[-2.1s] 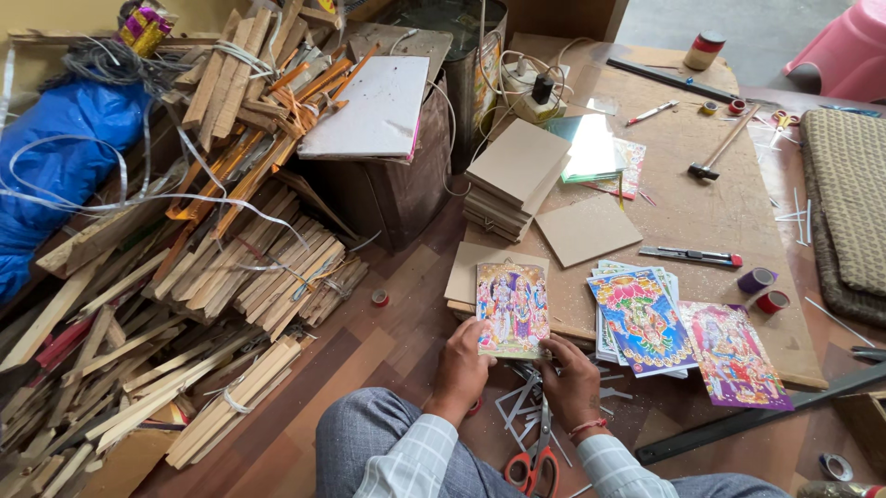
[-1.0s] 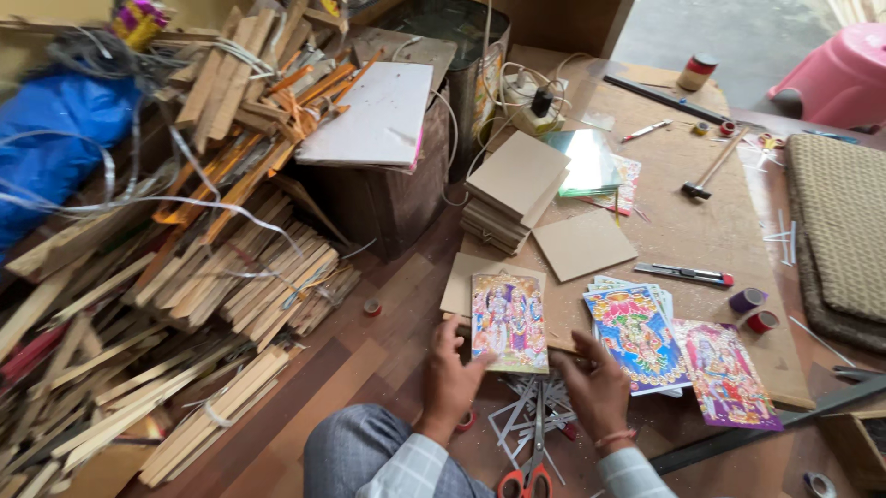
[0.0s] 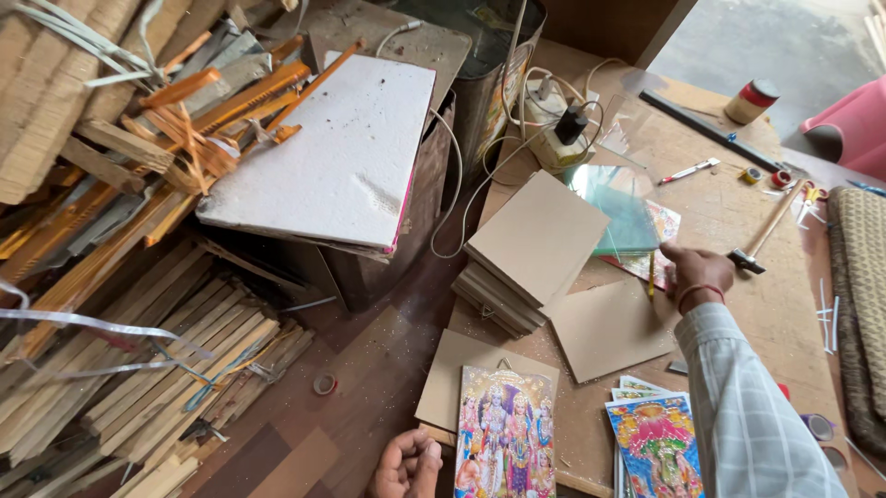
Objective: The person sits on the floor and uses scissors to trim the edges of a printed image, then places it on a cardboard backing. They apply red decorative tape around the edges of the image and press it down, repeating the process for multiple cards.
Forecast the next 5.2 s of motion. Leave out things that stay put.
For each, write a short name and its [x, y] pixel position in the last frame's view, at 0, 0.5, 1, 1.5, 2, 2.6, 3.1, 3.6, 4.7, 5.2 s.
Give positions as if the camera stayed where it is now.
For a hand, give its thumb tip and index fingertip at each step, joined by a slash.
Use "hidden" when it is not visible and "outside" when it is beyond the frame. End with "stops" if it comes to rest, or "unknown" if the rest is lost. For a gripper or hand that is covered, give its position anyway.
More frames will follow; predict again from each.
deity picture card on cardboard backing: [507, 436] [507, 436] [502, 430] [505, 440] [503, 439] [497, 432] [481, 432] [495, 430] [492, 416] [492, 417]
clear cover sheet: [619, 214] [679, 336] [502, 393] [496, 400] [495, 400] [490, 395] [476, 398] [487, 398] hidden hidden
left hand: [437, 437]/[426, 424] [455, 412]/[443, 395] [475, 462]/[453, 397] [458, 460]/[459, 414] [456, 458]/[463, 416] [464, 453]/[446, 395] [443, 406]/[424, 381] [442, 365]/[442, 349] [438, 425]/[418, 366] [423, 438]/[417, 411]
right hand: [661, 234]/[670, 244] [726, 368]/[706, 367] [545, 431]/[539, 420] [517, 468]/[542, 430] [518, 461]/[529, 437] [515, 465]/[534, 426] [511, 470]/[503, 441] outside/[467, 452] [534, 442]/[556, 413] [549, 445]/[568, 419]

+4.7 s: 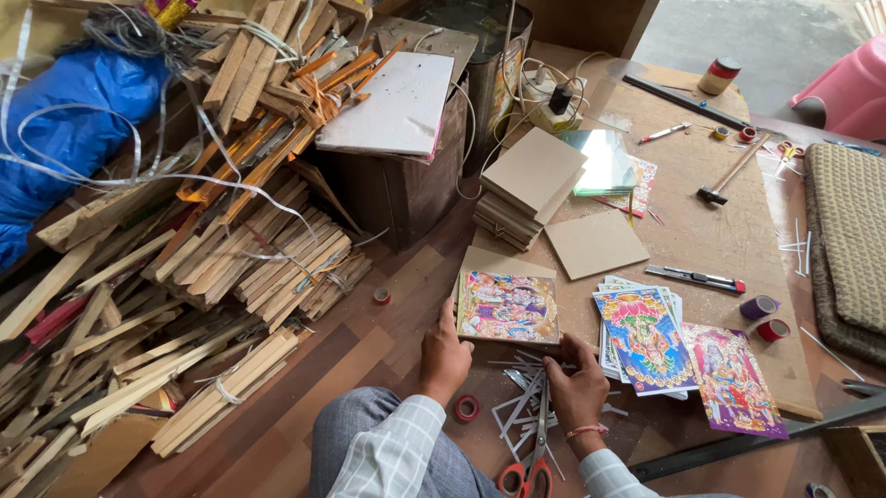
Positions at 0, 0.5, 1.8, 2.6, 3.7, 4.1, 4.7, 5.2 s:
red decorative tape roll: [467, 407] [467, 407] [519, 388] [491, 369] [425, 343] hidden hidden hidden
left hand: [469, 344]/[452, 297] [458, 355]/[452, 333] [510, 398]/[511, 389] [499, 383]/[485, 372] [448, 347]/[439, 337] [448, 343]/[442, 339] stops
right hand: [549, 359]/[567, 337] [561, 359]/[577, 339] [534, 395]/[530, 386] [528, 364]/[528, 365] [557, 365]/[557, 368] stops

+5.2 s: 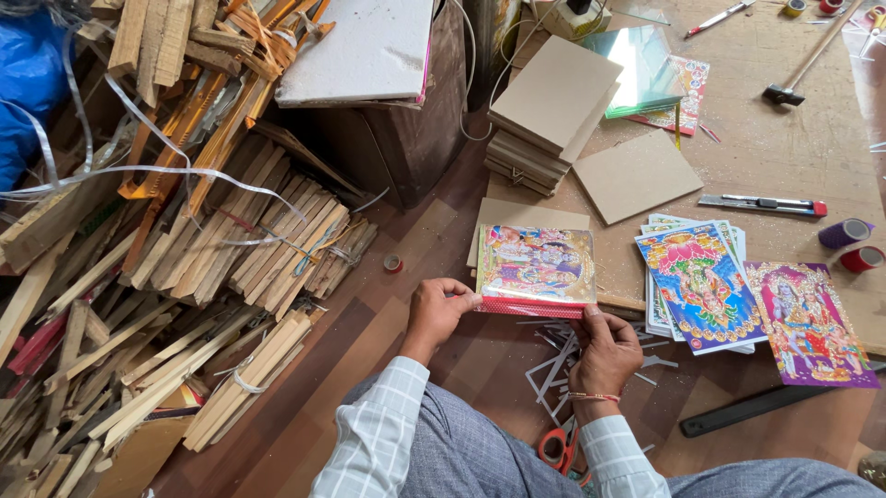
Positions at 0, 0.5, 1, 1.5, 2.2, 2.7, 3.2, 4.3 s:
deity picture card on cardboard backing: [537, 264] [537, 265] [538, 264] [538, 266] [537, 264] [537, 264] [543, 266] [563, 268]
left hand: [477, 298]/[472, 298] [482, 295]/[478, 297] [493, 292]/[488, 294] [497, 290]/[493, 293] [498, 288]/[492, 292] [500, 288]/[496, 292] [500, 290]/[496, 294] [535, 238]/[507, 204]
right hand: [596, 307]/[598, 312] [598, 306]/[601, 310] [580, 314]/[597, 311] [509, 341]/[517, 293] [555, 334]/[569, 292] [562, 336]/[575, 295] [559, 305]/[556, 302] [606, 247]/[606, 246]

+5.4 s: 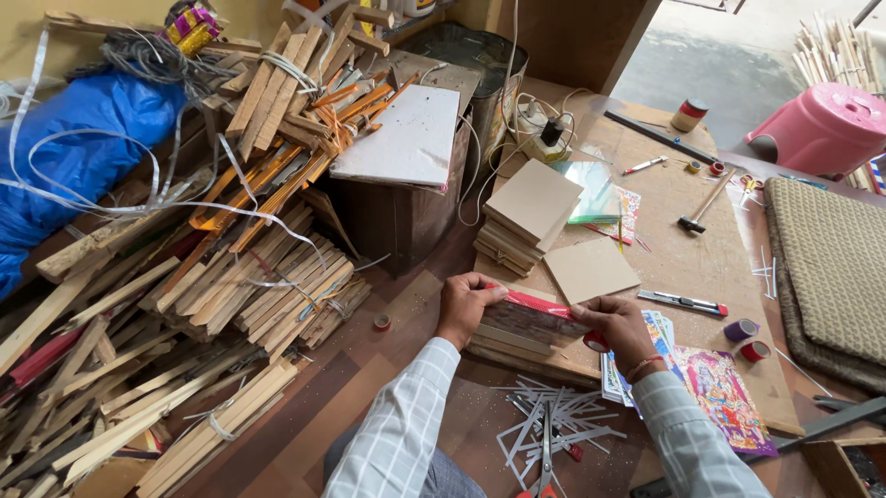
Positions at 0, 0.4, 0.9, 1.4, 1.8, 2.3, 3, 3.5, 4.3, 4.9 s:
deity picture card on cardboard backing: [529, 320] [529, 318] [530, 321] [511, 318] [508, 319] [514, 320] [490, 315] [514, 318] [516, 319] [523, 313]
red decorative tape roll: [595, 340] [594, 341] [596, 338] [599, 336] [600, 331] [592, 329] [576, 326] [581, 325] hidden hidden
left hand: [503, 289]/[501, 289] [501, 286]/[499, 289] [500, 281]/[498, 289] [503, 278]/[500, 288] [500, 271]/[491, 276] [498, 304]/[511, 283] [575, 325]/[572, 318] [539, 309]/[542, 308] [482, 292]/[484, 285] [489, 268]/[493, 265]
right hand: [574, 308]/[577, 316] [575, 305]/[575, 314] [572, 312]/[587, 293] [527, 327]/[518, 299] [531, 308]/[523, 294] [521, 308]/[516, 288] [592, 322]/[581, 321] [572, 313]/[595, 313] [571, 324]/[566, 309] [572, 316]/[564, 308]

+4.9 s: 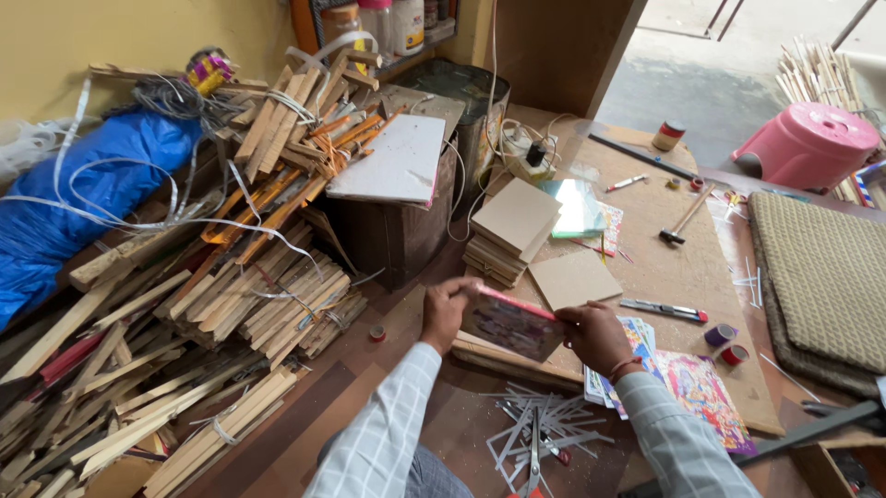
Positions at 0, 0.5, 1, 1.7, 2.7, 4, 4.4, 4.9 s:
deity picture card on cardboard backing: [514, 324] [503, 343] [503, 340] [501, 341] [504, 342] stops
red decorative tape roll: hidden [524, 411] [510, 402] [513, 409] [452, 382] hidden hidden hidden
left hand: [479, 281]/[483, 278] [517, 404]/[512, 393] [511, 436]/[508, 417] [525, 426]/[515, 416] [466, 386]/[462, 372] [469, 376]/[463, 374] [471, 377]/[466, 380] [469, 377]/[470, 387]
right hand: [561, 327]/[554, 319] [532, 371]/[524, 369] [529, 367]/[524, 370] [526, 371]/[522, 371] [531, 398]/[538, 379] [535, 394]/[536, 388] [542, 381]/[545, 377] [477, 374]/[480, 373]

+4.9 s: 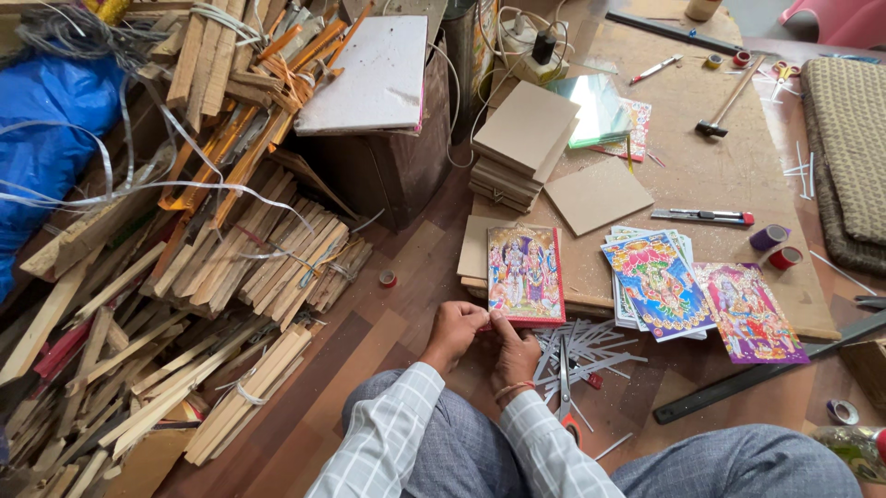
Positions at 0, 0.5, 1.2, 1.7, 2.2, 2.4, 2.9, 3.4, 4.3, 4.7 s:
deity picture card on cardboard backing: [526, 275] [537, 279] [541, 268] [527, 256] [516, 259] [521, 256] [535, 255] [514, 261] [527, 256] [528, 255]
red decorative tape roll: hidden [503, 342] hidden hidden [577, 272] [586, 261] [591, 262] [596, 254] hidden hidden
left hand: [489, 310]/[492, 319] [510, 317]/[508, 317] [512, 249]/[508, 230] [515, 245]/[509, 236] [491, 239]/[493, 236] [497, 233]/[499, 235] [508, 228]/[510, 234] [505, 221]/[505, 230] [510, 237]/[508, 231] [509, 233]/[506, 227]
right hand: [497, 306]/[501, 305] [526, 307]/[534, 312] [590, 301]/[592, 301] [567, 250]/[567, 255] [551, 258]/[553, 247] [558, 251]/[562, 249] [571, 235]/[573, 242] [540, 255]/[527, 232] [566, 248]/[558, 238] [577, 251]/[566, 239]

